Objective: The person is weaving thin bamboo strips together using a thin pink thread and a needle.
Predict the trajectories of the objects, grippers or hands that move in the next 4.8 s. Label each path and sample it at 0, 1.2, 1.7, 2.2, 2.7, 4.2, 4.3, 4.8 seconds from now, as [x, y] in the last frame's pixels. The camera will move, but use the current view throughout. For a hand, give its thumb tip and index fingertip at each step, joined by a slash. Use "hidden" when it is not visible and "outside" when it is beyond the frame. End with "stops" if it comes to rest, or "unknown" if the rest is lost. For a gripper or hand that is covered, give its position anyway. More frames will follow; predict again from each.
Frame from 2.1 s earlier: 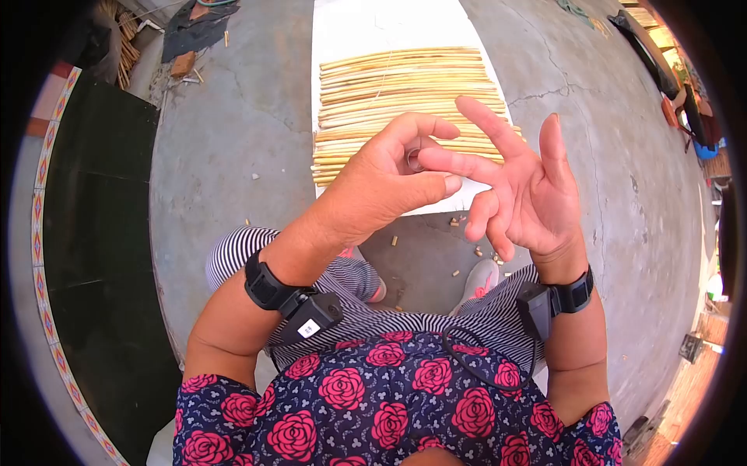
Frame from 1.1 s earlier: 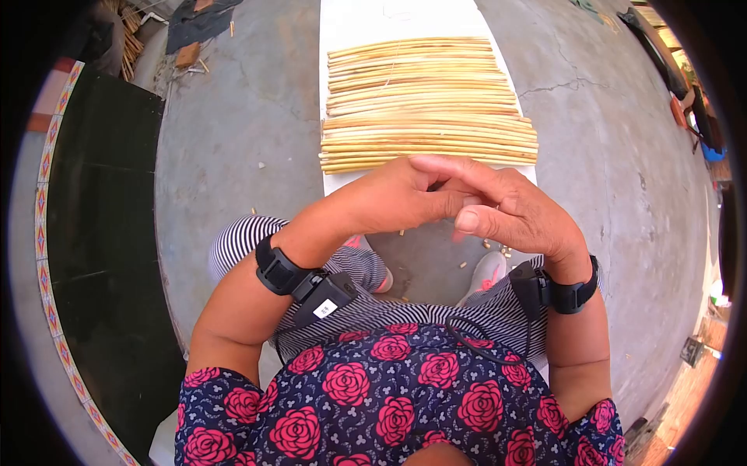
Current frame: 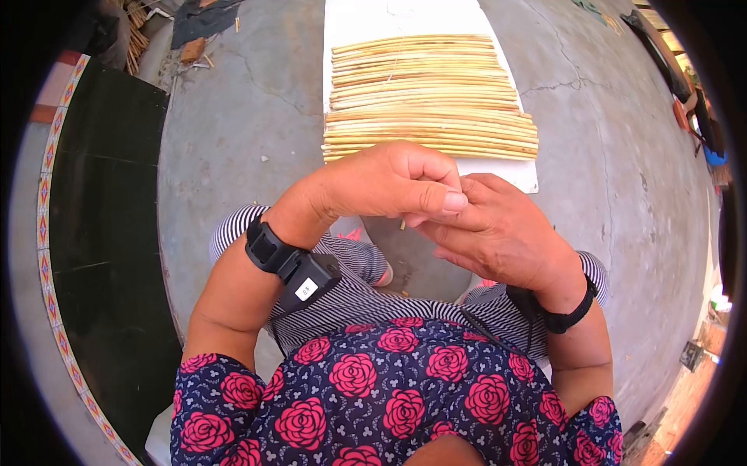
left hand: [462, 198]/[457, 208] [460, 234]/[471, 207] [454, 212]/[472, 182] [447, 142]/[437, 159] [452, 230]/[430, 229] [460, 232]/[440, 223] [456, 212]/[439, 208] [455, 248]/[490, 235]
right hand: [452, 250]/[437, 230] [448, 281]/[435, 248] [451, 292]/[430, 248] [457, 259]/[446, 229] [465, 304]/[438, 272] [468, 303]/[443, 277] [480, 278]/[457, 249] [427, 261]/[407, 186]

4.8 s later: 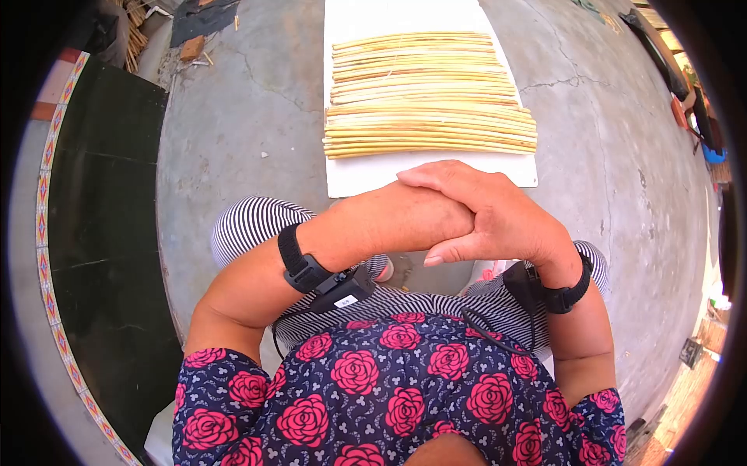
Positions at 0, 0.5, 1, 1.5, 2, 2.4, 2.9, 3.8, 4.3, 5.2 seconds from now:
metal thimble ring: hidden hidden hidden [438, 148] [470, 140] [463, 139] [461, 134] [462, 145] [465, 149] [468, 105]
left hand: [456, 241]/[492, 229] [426, 113]/[442, 103] [427, 118]/[438, 114] [416, 90]/[459, 112] [450, 113]/[469, 126] [461, 151]/[464, 129] [456, 146]/[464, 123] [451, 160]/[464, 133] [450, 160]/[468, 130] [369, 61]/[380, 56]
right hand: [429, 254]/[408, 178] [577, 138]/[554, 172] [505, 158]/[493, 134] [457, 168]/[448, 133] [471, 152]/[470, 130] [476, 150]/[472, 120] [505, 129]/[475, 110] [544, 113]/[453, 124] [544, 107]/[453, 123] [500, 90]/[479, 94]

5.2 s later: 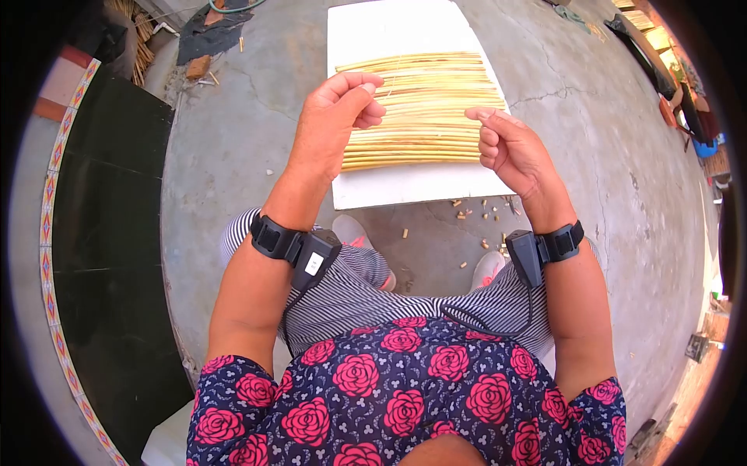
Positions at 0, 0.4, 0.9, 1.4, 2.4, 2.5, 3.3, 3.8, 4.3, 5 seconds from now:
bamboo strip mat: [420, 112] [420, 112] [420, 112] [420, 112] [421, 111] [421, 111] [403, 112] [405, 113] [406, 116] [412, 121]
needle with pink thread: hidden hidden hidden hidden [386, 25] [386, 25] [407, 80] [460, 51] [588, 27] [664, 91]
metal thimble ring: [458, 126] [458, 113] [430, 107] [435, 118] [443, 135] [442, 132] hidden hidden hidden hidden
left hand: [368, 88]/[377, 84] [366, 87]/[369, 75] [283, 148]/[255, 106] [262, 171]/[268, 166] [383, 124]/[388, 110] [388, 133]/[394, 116] [381, 138]/[389, 119] stops
right hand: [488, 110]/[469, 115] [489, 86]/[447, 96] [422, 165]/[415, 112] [462, 177]/[463, 157] [427, 159]/[431, 140] [426, 153]/[431, 136] [409, 72]/[407, 74] [480, 58]/[470, 54] [621, 40]/[612, 37] unknown

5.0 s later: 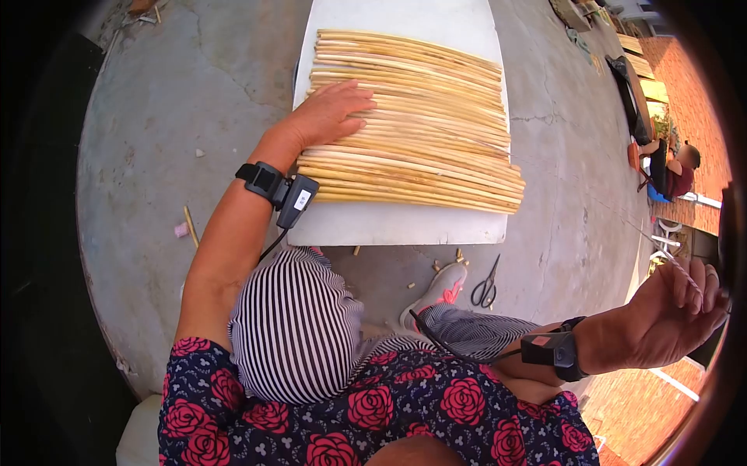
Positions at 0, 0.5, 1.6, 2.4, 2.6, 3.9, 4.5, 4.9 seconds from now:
bamboo strip mat: [409, 120] [401, 113] [413, 140] [410, 98] [411, 117] [413, 127] [401, 125] [412, 125]
needle with pink thread: [683, 270] [544, 82] [392, 143] [394, 103] [398, 148] [658, 112] [387, 90] [383, 85]
left hand: [360, 123]/[373, 104] [323, 121]/[325, 115] [355, 137]/[357, 127] [349, 87]/[347, 81] [349, 89]/[347, 83] [343, 99]/[348, 96] [343, 108]/[354, 94] [345, 106]/[354, 96]

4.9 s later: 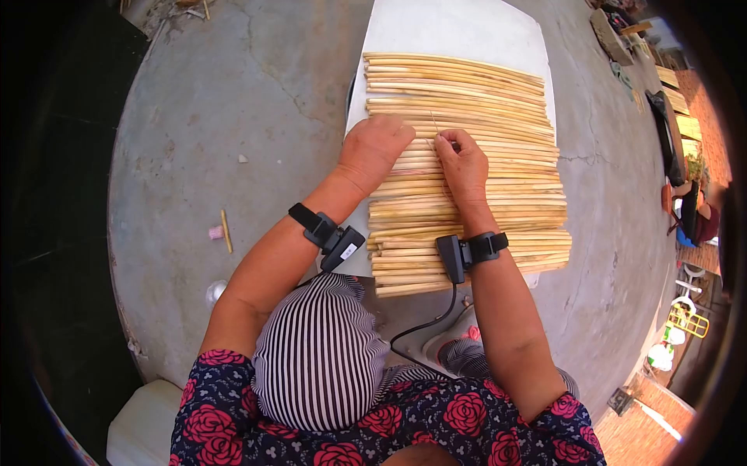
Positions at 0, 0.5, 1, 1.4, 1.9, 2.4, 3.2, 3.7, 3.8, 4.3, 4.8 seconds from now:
needle with pink thread: [435, 126] [432, 130] [431, 147] stops
right hand: [437, 138]/[439, 140] [434, 140]/[438, 139] [437, 157]/[441, 163] [434, 160]/[433, 154] [430, 163]/[428, 152] [432, 161]/[429, 152] [433, 162]/[429, 152] [435, 158]/[429, 150] [434, 158]/[430, 150] [435, 156]/[430, 149] [438, 152]/[434, 152]

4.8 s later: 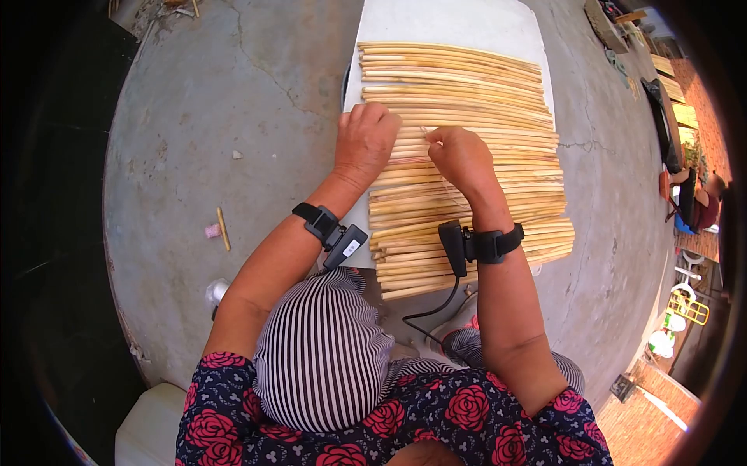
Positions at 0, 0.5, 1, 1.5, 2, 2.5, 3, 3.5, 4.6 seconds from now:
left hand: [393, 129]/[397, 123] [394, 128]/[398, 123] [401, 126]/[401, 117] [409, 126]/[404, 121] stops

